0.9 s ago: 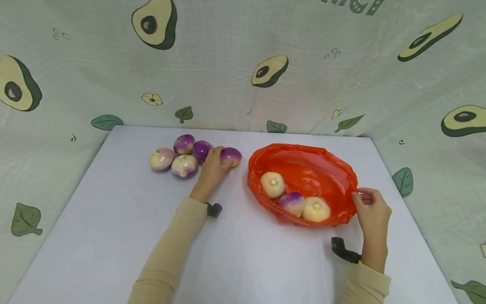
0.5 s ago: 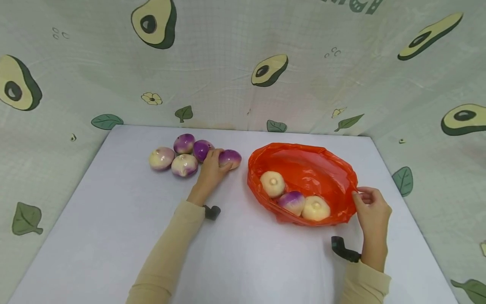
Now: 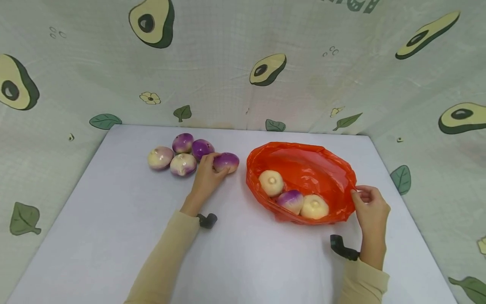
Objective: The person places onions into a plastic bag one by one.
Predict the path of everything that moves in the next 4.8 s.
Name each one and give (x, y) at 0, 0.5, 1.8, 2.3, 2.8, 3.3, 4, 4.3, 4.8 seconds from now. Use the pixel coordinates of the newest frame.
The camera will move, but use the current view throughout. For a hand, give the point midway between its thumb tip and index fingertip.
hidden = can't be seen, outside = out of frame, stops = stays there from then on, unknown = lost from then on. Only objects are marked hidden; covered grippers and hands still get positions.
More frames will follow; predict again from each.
purple and white onion: (226, 163) (227, 162) (279, 170) (283, 167) (287, 168) (290, 180) stops
left hand: (224, 162) (224, 163) (282, 172) (287, 165) (290, 166) (283, 179) (285, 177) (286, 175) (270, 174)

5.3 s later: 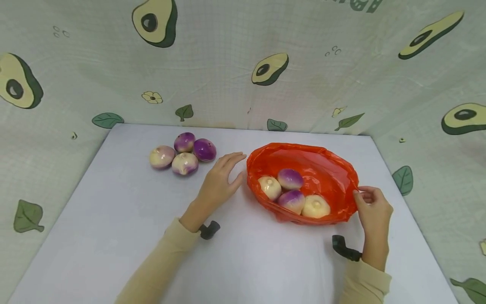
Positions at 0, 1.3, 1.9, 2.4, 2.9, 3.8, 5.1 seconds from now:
deep purple onion: (204, 150) (207, 151) (207, 150) (208, 149) (208, 149) (212, 149) (237, 145)
left hand: (245, 165) (207, 152) (205, 150) (209, 148) (209, 148) (213, 147) (240, 144)

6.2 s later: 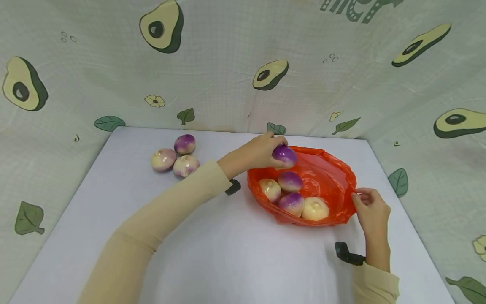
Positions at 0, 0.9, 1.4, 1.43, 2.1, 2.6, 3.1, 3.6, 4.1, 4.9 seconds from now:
deep purple onion: (284, 157) (290, 171) (278, 169) (277, 169) (280, 165) stops
left hand: (290, 158) (294, 170) (281, 170) (280, 170) (282, 168) (285, 160) (273, 155) (237, 151) (205, 153) (187, 161)

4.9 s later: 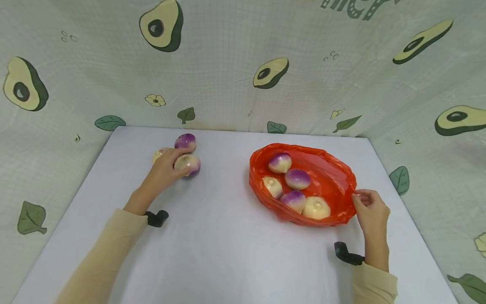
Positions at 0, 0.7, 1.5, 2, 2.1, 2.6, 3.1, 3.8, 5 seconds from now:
white onion with purple patches: (188, 165) (188, 165) (189, 165) (191, 165) (191, 165) (193, 160) (203, 154) (232, 146) (283, 157)
left hand: (188, 160) (185, 163) (186, 164) (187, 163) (187, 163) (191, 158) (201, 153) (233, 143) (289, 156)

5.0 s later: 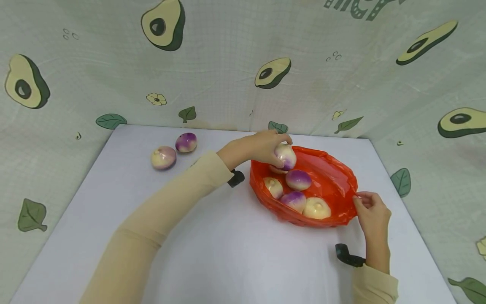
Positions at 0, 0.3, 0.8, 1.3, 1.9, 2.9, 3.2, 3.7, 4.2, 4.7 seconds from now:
white onion with purple patches: (284, 158) (288, 165) (289, 176) (289, 184) stops
left hand: (290, 156) (297, 163) (295, 179) (298, 188) (297, 189) (296, 174) (284, 167) (253, 156) (226, 150) (191, 149)

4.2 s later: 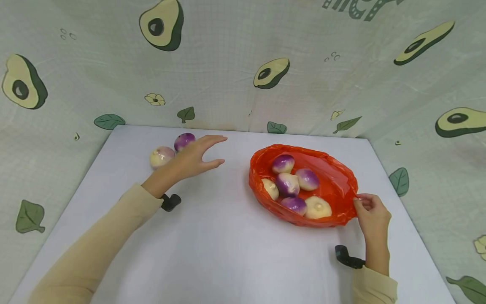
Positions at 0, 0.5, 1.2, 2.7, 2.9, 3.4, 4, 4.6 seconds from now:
pale pink onion: (162, 157) (162, 157) (163, 158) (165, 158) (165, 158) (171, 160) (189, 155) (207, 153)
left hand: (225, 150) (190, 149) (163, 154) (162, 154) (162, 155) (168, 156) (187, 153) (206, 151)

